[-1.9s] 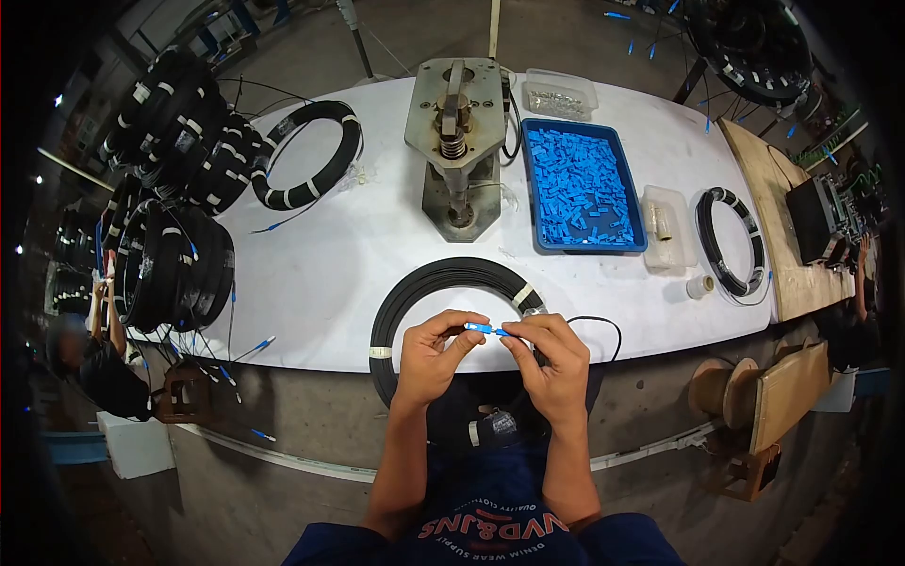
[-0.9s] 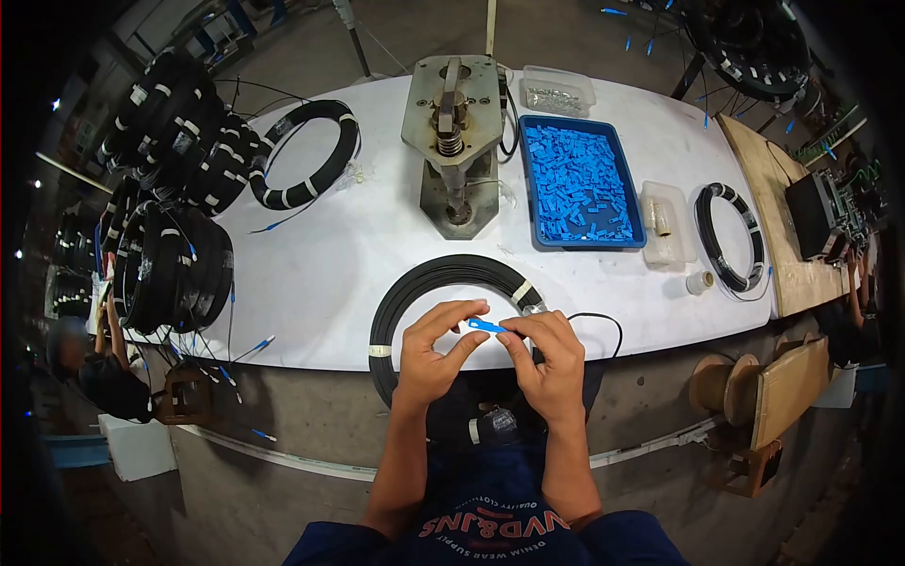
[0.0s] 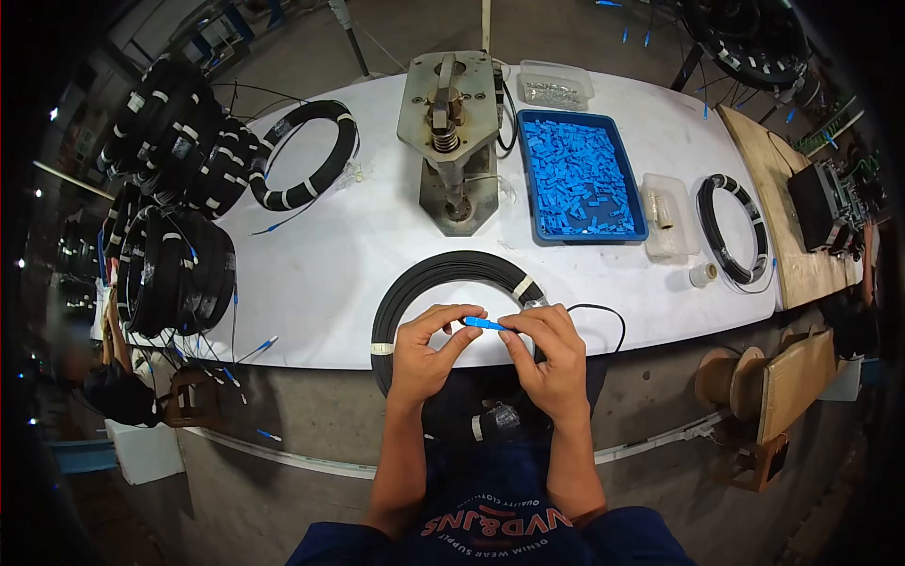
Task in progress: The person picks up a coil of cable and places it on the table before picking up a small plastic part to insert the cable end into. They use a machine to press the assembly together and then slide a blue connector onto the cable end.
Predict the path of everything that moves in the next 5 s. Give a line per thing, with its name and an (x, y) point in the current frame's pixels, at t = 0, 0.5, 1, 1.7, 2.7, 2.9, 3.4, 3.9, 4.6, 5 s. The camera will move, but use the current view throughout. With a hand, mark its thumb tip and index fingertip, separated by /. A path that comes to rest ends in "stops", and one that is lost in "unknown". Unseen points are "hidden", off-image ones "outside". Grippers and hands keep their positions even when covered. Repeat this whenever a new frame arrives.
blue plastic connector: (475, 323) (479, 326) (478, 327) (477, 318) (480, 319) (480, 323) (486, 324) (493, 323) (521, 309) (614, 313)
left hand: (478, 330)/(481, 313) (482, 330)/(482, 317) (479, 331)/(479, 316) (477, 324)/(482, 305) (481, 325)/(481, 308) (481, 328)/(483, 313) (490, 329)/(492, 315) (496, 329)/(498, 316) (520, 315)/(521, 300) (610, 320)/(616, 307)
right hand: (507, 334)/(508, 321) (507, 335)/(510, 325) (508, 336)/(511, 321) (495, 330)/(501, 319) (502, 331)/(506, 320) (503, 334)/(507, 324) (507, 330)/(511, 322) (512, 328)/(513, 322) (521, 323)/(530, 314) (611, 318)/(619, 310)

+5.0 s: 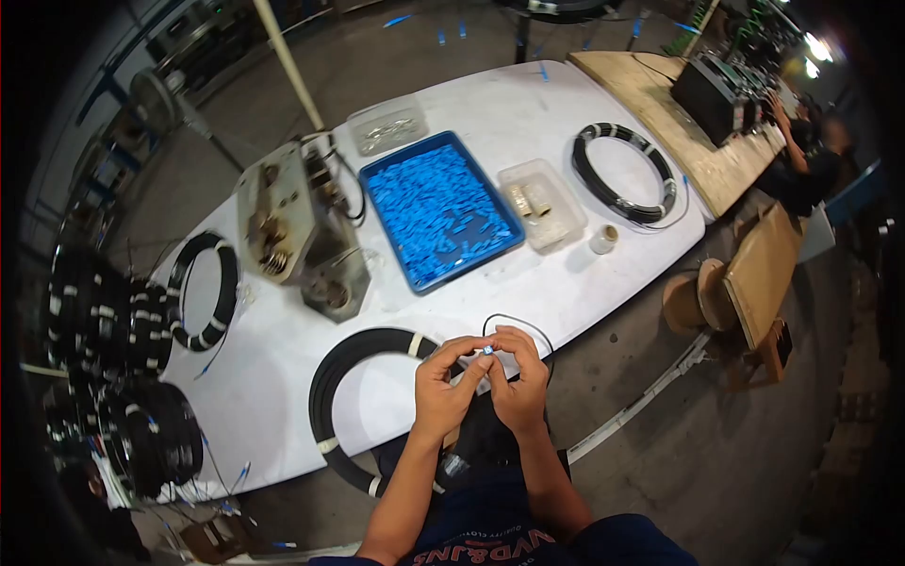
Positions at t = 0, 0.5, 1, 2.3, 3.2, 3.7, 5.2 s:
blue plastic connector: (488, 350) (541, 267) (526, 252) (529, 249) (529, 255) (529, 253) (539, 257)
small clear plastic cap: hidden hidden hidden hidden (547, 225) (545, 231) (548, 252)
left hand: (485, 359)/(487, 344) (539, 270)/(538, 264) (522, 254)/(526, 248) (528, 253)/(528, 246) (527, 261)/(527, 252) (527, 259)/(532, 245) (531, 269)/(531, 255)
right hand: (489, 354)/(492, 344) (536, 280)/(546, 278) (551, 255)/(551, 239) (541, 227)/(540, 226) (553, 228)/(553, 220) (552, 236)/(557, 232) (554, 259)/(555, 247)

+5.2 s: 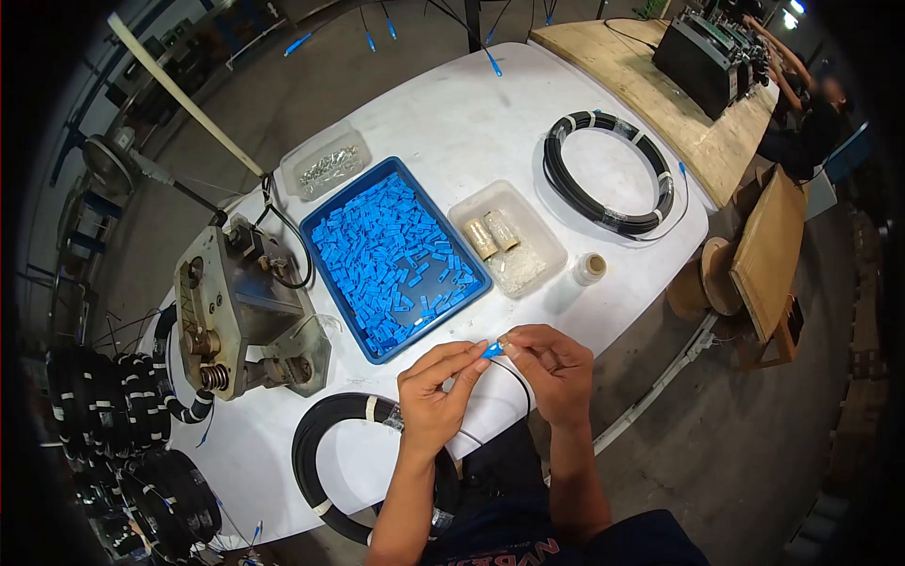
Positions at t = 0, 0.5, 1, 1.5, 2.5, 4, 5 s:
blue plastic connector: (492, 351) (492, 345) (482, 330) (481, 325) (485, 321) (465, 324) (376, 346)
small clear plastic cap: (502, 344) (503, 334) (488, 315) (485, 310) hidden hidden hidden
left hand: (483, 364)/(482, 348) (487, 362)/(486, 345) (479, 355)/(472, 334) (480, 355)/(474, 336) (482, 351)/(477, 330) (467, 339)/(465, 331) (387, 351)/(390, 347)
right hand: (512, 351)/(510, 339) (498, 353)/(512, 316) (484, 343)/(500, 302) (483, 338)/(487, 303) (486, 332)/(490, 308) (476, 341)/(474, 311) (452, 389)/(461, 343)

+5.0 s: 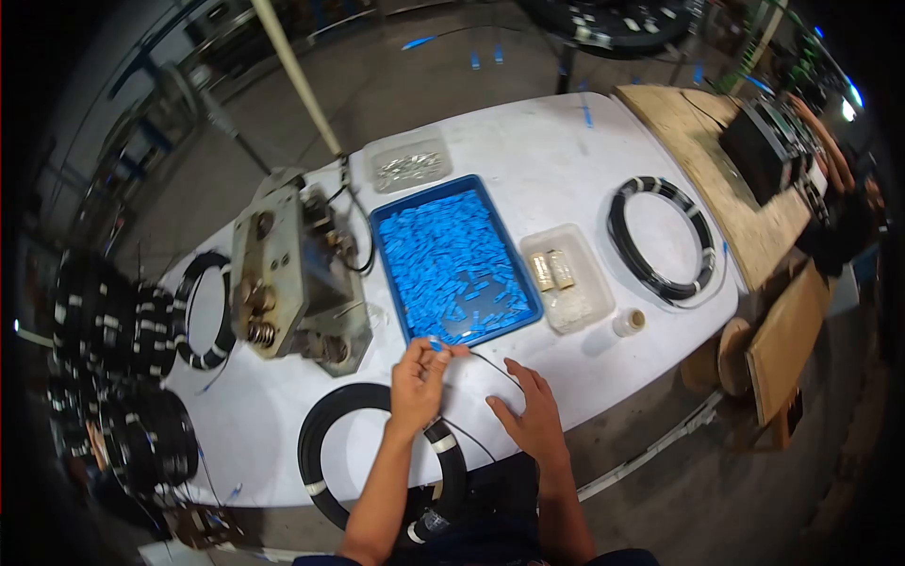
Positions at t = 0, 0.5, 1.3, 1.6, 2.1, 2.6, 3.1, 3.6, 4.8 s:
black cable coil with white tape: (382, 463) (374, 465) (380, 465) (349, 461) (300, 426) (299, 436) (279, 471) (277, 482) (292, 466)
blue plastic connector: (436, 345) (294, 386) (274, 425) (246, 458) (229, 469) (230, 478) (253, 533) hidden hidden
left hand: (446, 353)/(448, 350) (305, 387)/(308, 388) (326, 435)/(302, 405) (288, 440)/(267, 420) (241, 415)/(215, 395) (244, 429)/(218, 414) (281, 481)/(242, 467) (248, 457)/(221, 428) (210, 486)/(219, 454)
right hand: (491, 402)/(510, 362) (416, 444)/(433, 395) (425, 438)/(433, 407) (389, 435)/(386, 397) (348, 405)/(332, 369) (342, 425)/(339, 377) (303, 432)/(270, 404) (303, 455)/(253, 423) (362, 440)/(360, 408)

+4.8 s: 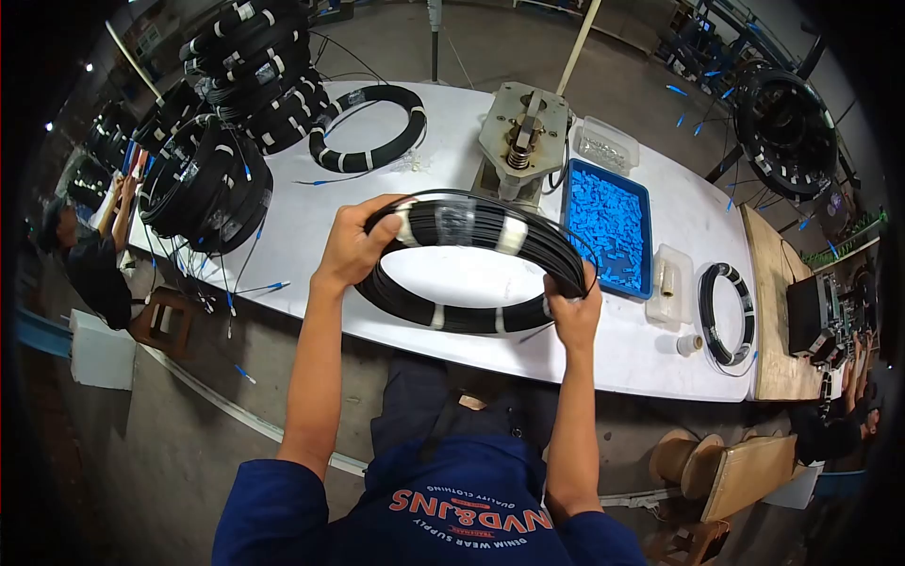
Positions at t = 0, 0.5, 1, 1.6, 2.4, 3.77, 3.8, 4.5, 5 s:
black cable coil with white tape: (470, 265) (459, 250) (455, 314) (449, 329) (457, 331) (454, 323) (454, 323) (460, 324) (459, 316)
blue plastic connector: hidden (369, 339) (368, 395) (361, 392) (298, 325) hidden hidden hidden hidden
left hand: (402, 215)/(412, 204) (394, 242)/(379, 242) (392, 301)/(384, 306) (373, 295)/(368, 283) (456, 243)/(448, 226) (482, 243)/(481, 241) (482, 244)/(480, 241) (484, 242)/(489, 235) (476, 237)/(470, 239)
right hand: (547, 280)/(562, 256) (538, 250)/(566, 217) (530, 299)/(545, 270) (510, 299)/(524, 277) (546, 305)/(545, 300) (516, 256)/(517, 253) (517, 255)/(518, 252) (502, 239)/(504, 238) (513, 245)/(515, 244)

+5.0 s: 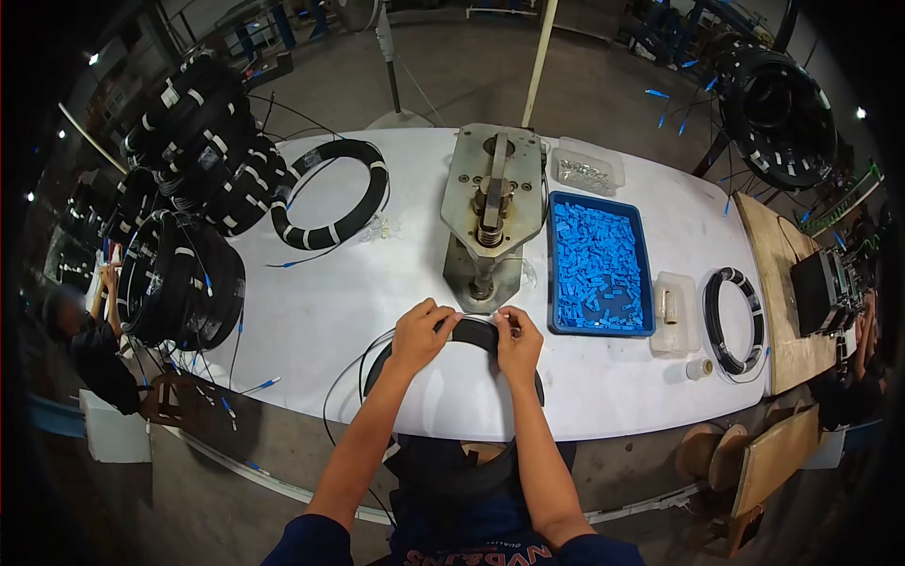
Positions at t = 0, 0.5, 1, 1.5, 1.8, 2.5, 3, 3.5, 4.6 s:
black cable coil with white tape: (452, 402) (438, 391) stops
left hand: (458, 317)/(452, 318) (459, 291)/(440, 302) (457, 283)/(442, 298) (456, 280)/(446, 292) (467, 280)/(449, 297) (462, 279)/(449, 294) stops
right hand: (499, 316)/(502, 313) (492, 300)/(492, 296) (495, 284)/(490, 290) (495, 283)/(495, 289) (495, 285)/(494, 290) stops

